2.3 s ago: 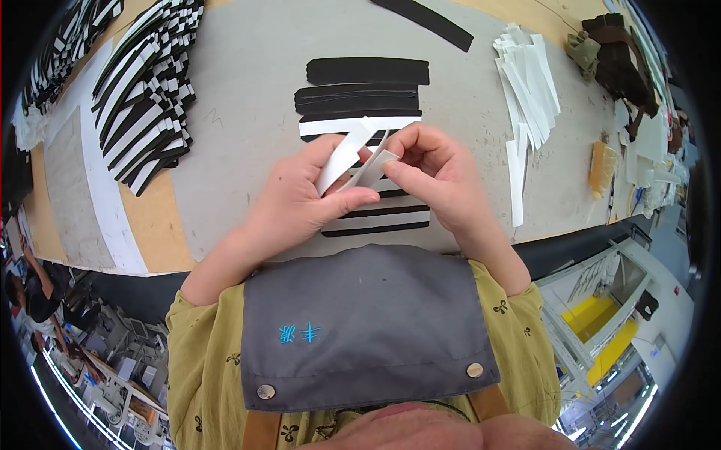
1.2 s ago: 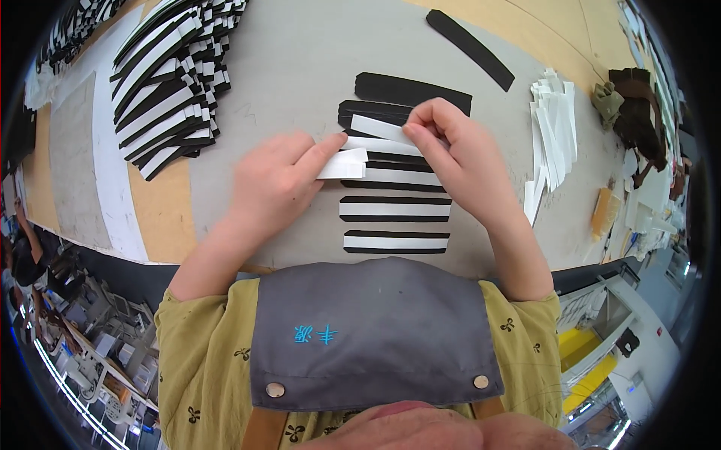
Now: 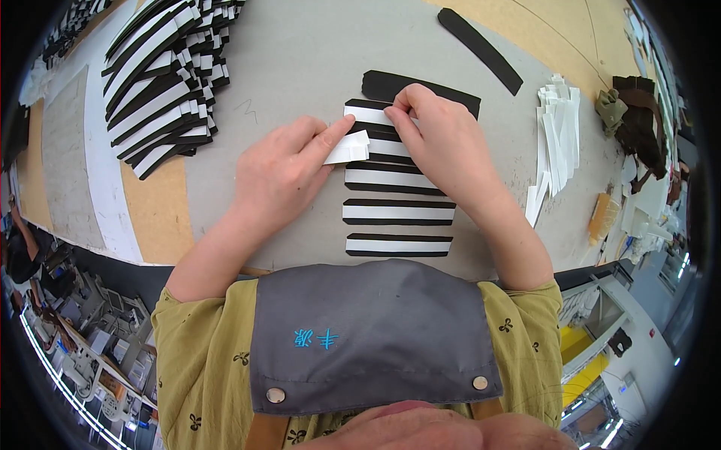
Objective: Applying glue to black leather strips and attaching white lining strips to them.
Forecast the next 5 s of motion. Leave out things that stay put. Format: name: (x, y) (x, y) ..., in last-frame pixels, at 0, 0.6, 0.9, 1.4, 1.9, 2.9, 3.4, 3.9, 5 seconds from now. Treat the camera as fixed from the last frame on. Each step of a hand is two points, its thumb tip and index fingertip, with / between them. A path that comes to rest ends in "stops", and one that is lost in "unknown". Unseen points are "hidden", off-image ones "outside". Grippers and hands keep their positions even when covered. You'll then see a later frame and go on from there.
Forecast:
bundle of white lining strips: (347, 148) (344, 146) (343, 147) (340, 146) (405, 168) (479, 204) (531, 221) (508, 205) (509, 202)
single white lining strip: (385, 117) (406, 121) (406, 120) (404, 119) (420, 120) stops
black leather strip: (419, 87) (419, 87) (419, 87) (419, 87) (419, 87) (419, 87) (419, 87) (415, 77) (456, 55)
left hand: (317, 156)/(353, 119) (317, 155)/(349, 118) (315, 154)/(349, 117) (310, 154)/(347, 117) (364, 156)/(417, 130) (491, 220)/(505, 155) (422, 176)/(426, 111) (386, 73)/(394, 46) (425, 140)/(427, 76)
right hand: (391, 110)/(405, 112) (432, 122)/(448, 127) (436, 120)/(450, 126) (436, 121)/(455, 123) (465, 161)/(479, 145) (465, 222)/(447, 176) (519, 218)/(519, 213) (494, 219)/(490, 208) (491, 220)/(489, 208)

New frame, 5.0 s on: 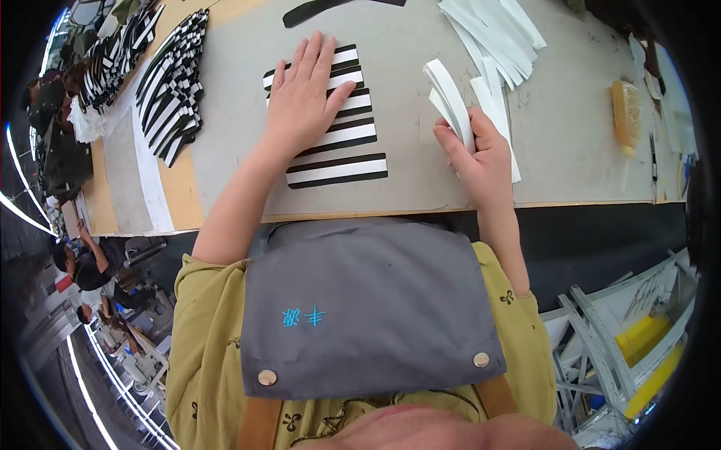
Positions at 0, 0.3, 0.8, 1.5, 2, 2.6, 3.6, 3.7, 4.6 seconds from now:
bundle of white lining strips: (454, 108) (457, 109) (455, 110) (451, 109) (452, 110) (451, 107) (491, 107) (493, 104) (484, 90)
black leather strip with white lining: (337, 171) (337, 171) (350, 172) (348, 140) (345, 124) (336, 94) (221, 113) (198, 123) hidden
black leather strip with white lining: (338, 136) (338, 136) (338, 136) (348, 128) (344, 119) (336, 90) (218, 111) (195, 122) hidden
black leather strip with white lining: (351, 103) (351, 103) (351, 103) (351, 103) (344, 113) (335, 85) (214, 111) (190, 122) hidden
black leather strip with white lining: (341, 79) (341, 79) (341, 79) (341, 79) (341, 79) (336, 79) (223, 104) (197, 115) hidden
black leather strip: (337, 55) (337, 55) (337, 55) (337, 55) (337, 55) (337, 55) (215, 105) (190, 116) hidden
left hand: (351, 84)/(327, 38) (379, 143)/(361, 88) (343, 178)/(342, 161) (331, 151)/(329, 134) (324, 132)/(324, 114) (313, 105)/(314, 83) (221, 121)/(218, 98) (198, 132)/(196, 109) (319, 36)/(313, 11)
right hand: (434, 131)/(438, 124) (438, 126)/(442, 123) (435, 126)/(439, 123) (434, 128)/(438, 120) (435, 129)/(439, 123) (435, 128)/(440, 125) (473, 114)/(472, 110) (475, 114)/(474, 110) (468, 108)/(478, 101)

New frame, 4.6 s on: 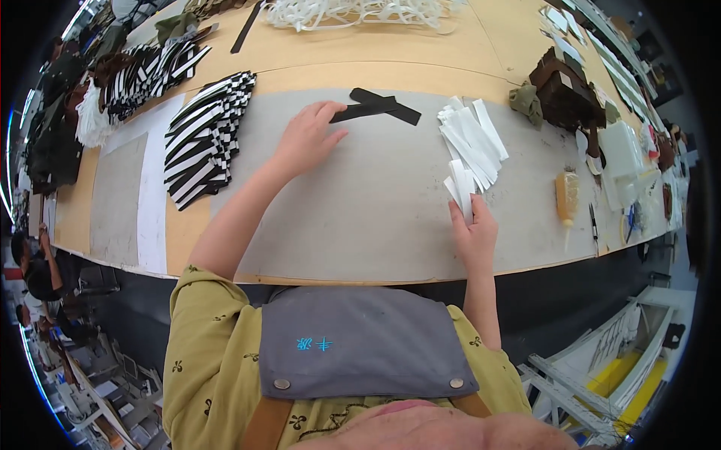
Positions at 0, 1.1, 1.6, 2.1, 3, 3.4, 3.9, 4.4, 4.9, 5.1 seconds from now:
bundle of white lining strips: (462, 191) (508, 199) (505, 199) (513, 197) (511, 207) stops
black leather strip: (358, 110) (390, 108) (389, 129) (361, 195) (352, 189) (349, 198) (350, 195) (358, 178) (354, 179) (364, 155)
black leather strip: (386, 105) (392, 115) (386, 140) (361, 201) (356, 249) stops
left hand: (344, 132)/(345, 109) (370, 113)/(372, 101) (368, 139)/(372, 127) (343, 203)/(353, 187) (321, 189)/(329, 167) (320, 201)/(320, 189) (318, 201)/(314, 193) (319, 174)/(321, 170) (329, 191)/(334, 180) (320, 179)/(316, 162)
right hand: (449, 205)/(456, 199) (503, 209)/(506, 207) (501, 208)/(505, 205) (504, 205)/(508, 205) (379, 202)/(386, 191) (373, 210)/(378, 197) (374, 196)/(381, 191) (382, 183)/(386, 176) (373, 184)/(373, 178) (376, 155)/(379, 150)

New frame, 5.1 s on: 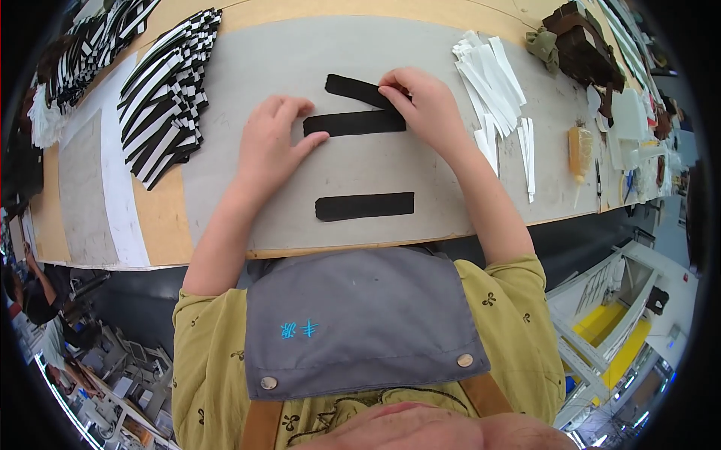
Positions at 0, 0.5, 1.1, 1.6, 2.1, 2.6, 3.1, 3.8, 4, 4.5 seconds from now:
black leather strip: (366, 92) (375, 100) (375, 100) (375, 100) (375, 100) (375, 100) (375, 100) (381, 104) (373, 110) (356, 111)
black leather strip: (355, 125) (352, 138) (356, 158) (353, 163) (355, 168) (353, 177) (364, 177) stops
black leather strip: (355, 121) (353, 135) (355, 154) (352, 158) (354, 163) (356, 160) (374, 142) (356, 144) stops
left hand: (314, 123)/(308, 103) (325, 145)/(323, 132) (327, 160)/(325, 136) (329, 164)/(328, 143) (336, 163)/(327, 166) (340, 158)/(318, 173) (337, 172)/(318, 169) (346, 92)/(343, 79) (332, 111)/(325, 101) (326, 176)/(338, 133)
right hand: (381, 91)/(384, 85) (376, 135)/(378, 123) (380, 156)/(388, 156) (378, 160)/(384, 157) (371, 162)/(381, 161) (364, 167)/(370, 160) (378, 139)/(378, 131) (406, 123)/(415, 100) (400, 121)/(409, 102) (379, 173)/(382, 139)

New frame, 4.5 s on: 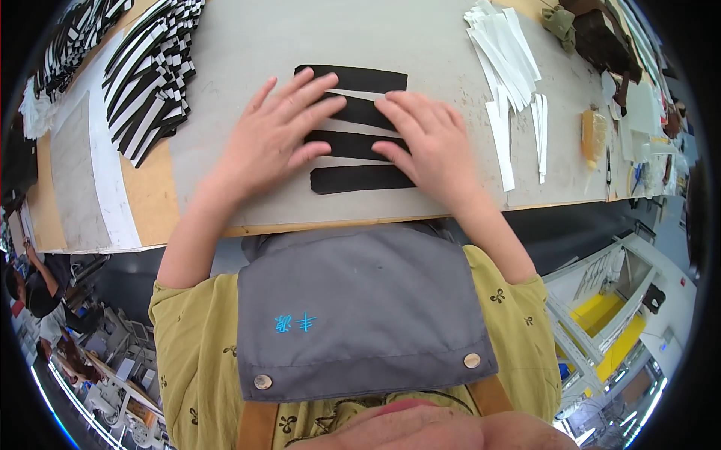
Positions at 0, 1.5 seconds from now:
left hand: (324, 146)/(338, 99) (349, 131)/(337, 79)

